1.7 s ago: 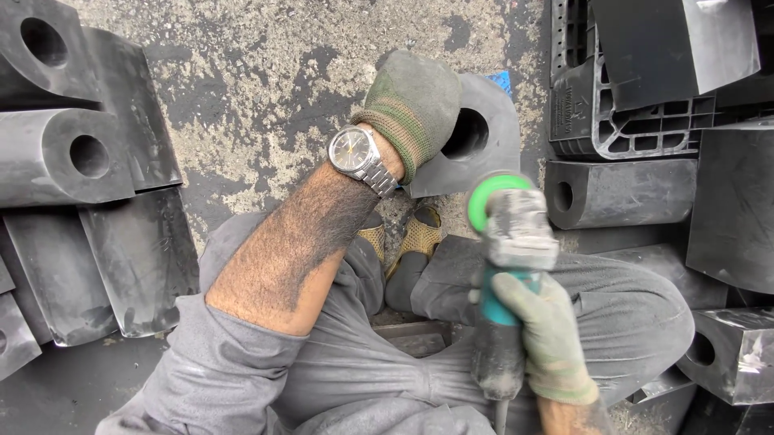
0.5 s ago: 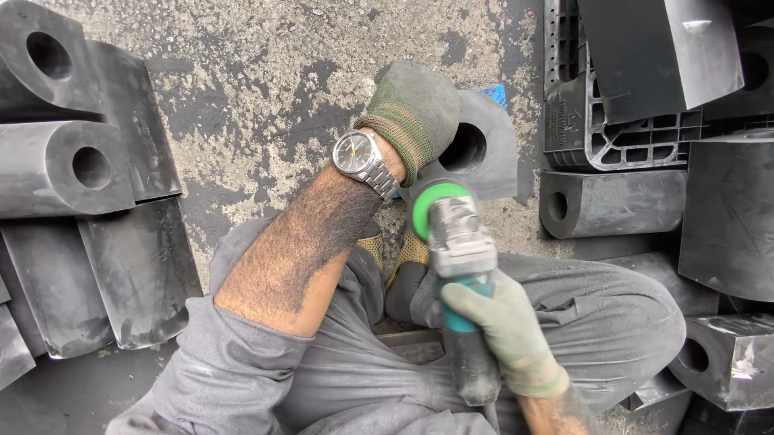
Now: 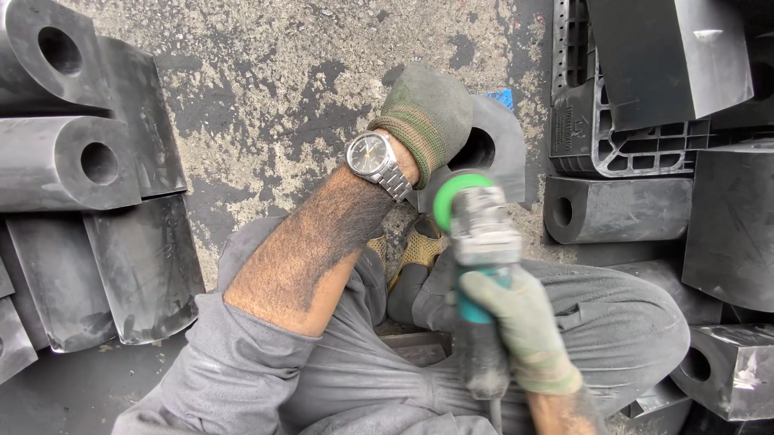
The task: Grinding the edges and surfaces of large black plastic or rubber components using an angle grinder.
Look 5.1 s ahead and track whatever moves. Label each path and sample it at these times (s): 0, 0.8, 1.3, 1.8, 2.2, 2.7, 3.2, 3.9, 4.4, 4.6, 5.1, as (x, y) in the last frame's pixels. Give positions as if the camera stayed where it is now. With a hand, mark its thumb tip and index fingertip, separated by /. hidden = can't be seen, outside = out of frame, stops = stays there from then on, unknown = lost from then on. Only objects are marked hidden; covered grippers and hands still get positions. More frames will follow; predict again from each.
teal angle grinder with green disc: (484, 280) (510, 274) (471, 280) (467, 267) (492, 272) (517, 276) (538, 292) (516, 300) (559, 298) (539, 295) (448, 304)
left hand: (465, 124)/(444, 119) (453, 116)/(438, 119) (455, 115)/(443, 113) (459, 111)/(448, 113) (460, 120)/(447, 119) (458, 119)/(448, 117) (456, 116)/(444, 119) stops
right hand: (470, 278)/(461, 269) (502, 270)/(486, 264) (455, 281)/(452, 274) (452, 267)/(450, 260) (482, 270)/(472, 263) (509, 270)/(495, 258) (533, 285)/(514, 280) (507, 298)/(494, 285) (565, 290)/(539, 280) (536, 293)/(517, 280) (433, 307)/(431, 286)

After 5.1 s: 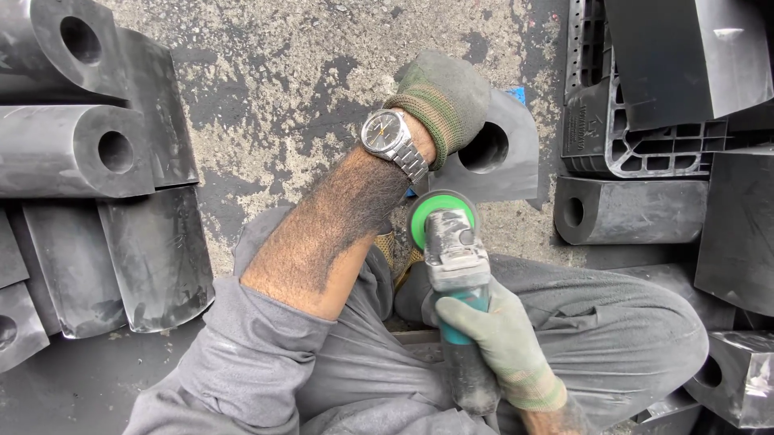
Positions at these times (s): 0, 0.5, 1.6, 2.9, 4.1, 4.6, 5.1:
teal angle grinder with green disc: (461, 300) (490, 286) (479, 257) (552, 303) (473, 328) (485, 325) (498, 325)
black D-shaped rubber block with hole: (484, 147) (489, 149) (488, 149) (483, 146) (475, 162) stops
left hand: (468, 110)/(458, 108) (478, 108)/(468, 106) (482, 105)/(474, 104) (476, 117)/(468, 101) (468, 126)/(455, 111) (468, 117)/(463, 108) (470, 120)/(464, 111)
right hand: (445, 302)/(443, 282) (473, 288)/(471, 276) (465, 258)/(464, 254) (561, 307)/(531, 283) (468, 335)/(456, 315) (479, 330)/(466, 318) (493, 329)/(477, 313)

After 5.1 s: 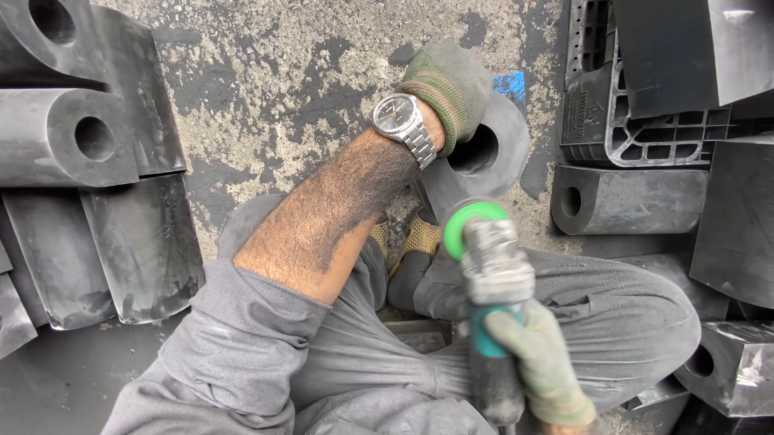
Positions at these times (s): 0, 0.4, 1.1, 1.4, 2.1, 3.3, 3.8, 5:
teal angle grinder with green disc: (496, 312) (521, 279) (484, 295) (520, 273) (500, 272) (525, 291) (489, 299) (527, 277)
left hand: (466, 105)/(459, 95) (467, 105)/(459, 92) (470, 101)/(459, 90) (463, 114)/(457, 96) (464, 106)/(454, 93) (461, 120)/(448, 97) (469, 125)/(494, 113) (452, 132)/(437, 91)
right hand: (491, 316)/(474, 300) (520, 280)/(498, 270) (477, 298)/(465, 286) (523, 271)/(503, 260) (498, 270)/(480, 266) (523, 295)/(502, 280) (480, 298)/(469, 287) (528, 270)/(506, 264)

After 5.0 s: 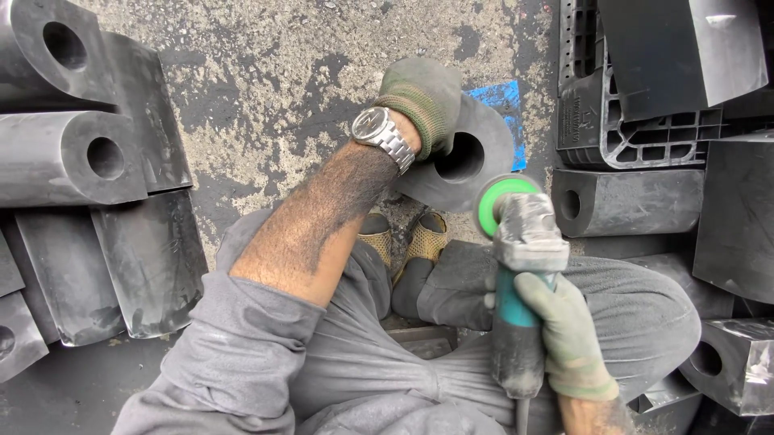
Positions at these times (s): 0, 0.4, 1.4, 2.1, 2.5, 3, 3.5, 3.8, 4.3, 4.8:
teal angle grinder with green disc: (522, 284) (501, 293) (468, 294) (507, 283) (505, 301) (512, 295) (534, 266) (523, 229) (528, 231) (530, 303)
left hand: (445, 144)/(429, 105) (451, 143)/(478, 93) (454, 104)/(452, 102) (460, 95)/(446, 100) (455, 99)/(443, 100) (456, 99)/(447, 99) (459, 96)/(448, 99) (460, 93)/(447, 95) (458, 96)/(445, 98) (458, 138)/(455, 119)
right hand: (523, 278)/(502, 271) (496, 292)/(482, 285) (461, 291)/(450, 282) (502, 274)/(484, 268) (501, 295)/(484, 292) (509, 287)/(487, 287) (537, 256)/(516, 246) (521, 217)/(503, 215) (528, 220)/(507, 220) (528, 298)/(503, 296)

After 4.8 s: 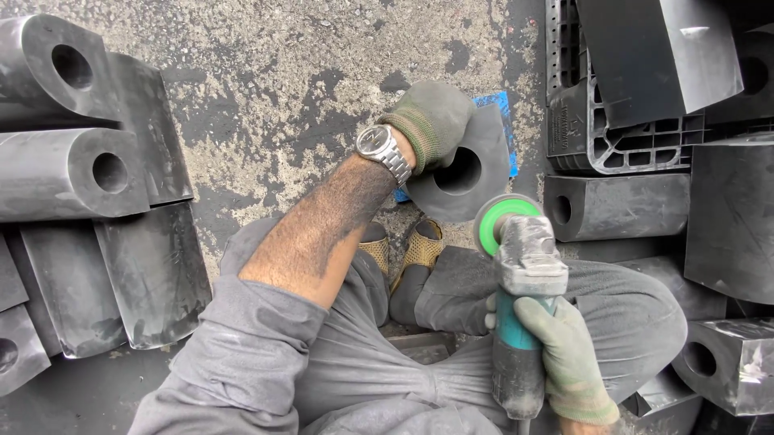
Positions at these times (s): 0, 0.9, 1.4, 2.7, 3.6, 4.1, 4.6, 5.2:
teal angle grinder with green disc: (524, 306) (513, 307) (522, 281) (510, 292) (466, 310) (447, 279) (449, 269) (491, 316)
black D-shaped rubber block with hole: (458, 166) (450, 181) (453, 176) (455, 180) (461, 177) (466, 176) (471, 174) (459, 177)
left hand: (451, 148)/(448, 131) (446, 170)/(476, 146) (438, 155)/(449, 132) (451, 117)/(445, 117) (456, 122)/(450, 117) (465, 122)/(460, 110) (469, 123)/(464, 118) (453, 157)/(455, 128)
right hand: (522, 300)/(498, 300) (507, 305)/(489, 298) (519, 277)/(497, 277) (507, 286)/(489, 280) (458, 307)/(451, 299) (437, 277)/(433, 268) (439, 266)/(436, 268) (487, 314)/(471, 304)

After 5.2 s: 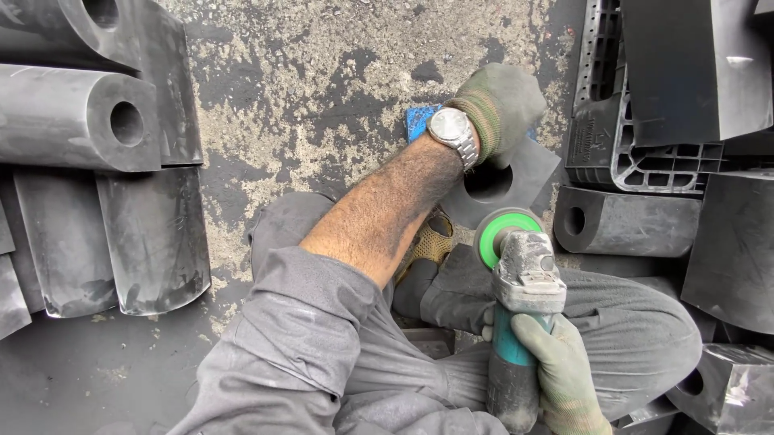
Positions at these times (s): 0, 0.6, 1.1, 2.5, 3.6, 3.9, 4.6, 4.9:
teal angle grinder with green disc: (521, 321) (514, 312) (524, 320) (505, 306) (631, 271) (626, 284) (620, 285) (608, 281)
black D-shaped rubber block with hole: (498, 176) (502, 172) (502, 173) (504, 171) (492, 165) (503, 161) (367, 162) (375, 153)
left hand: (496, 155)/(502, 126) (501, 160)/(494, 119) (506, 138)/(497, 113) (513, 110)/(507, 104) (505, 134)/(490, 122) (526, 234)/(513, 201) (313, 156)/(299, 164) (305, 125)/(297, 139)
right hand: (518, 319)/(499, 308) (509, 308)/(495, 301) (519, 316)/(502, 314) (500, 303)/(487, 297) (677, 271)/(622, 252) (656, 277)/(609, 262) (645, 285)/(607, 262) (619, 277)/(587, 262)

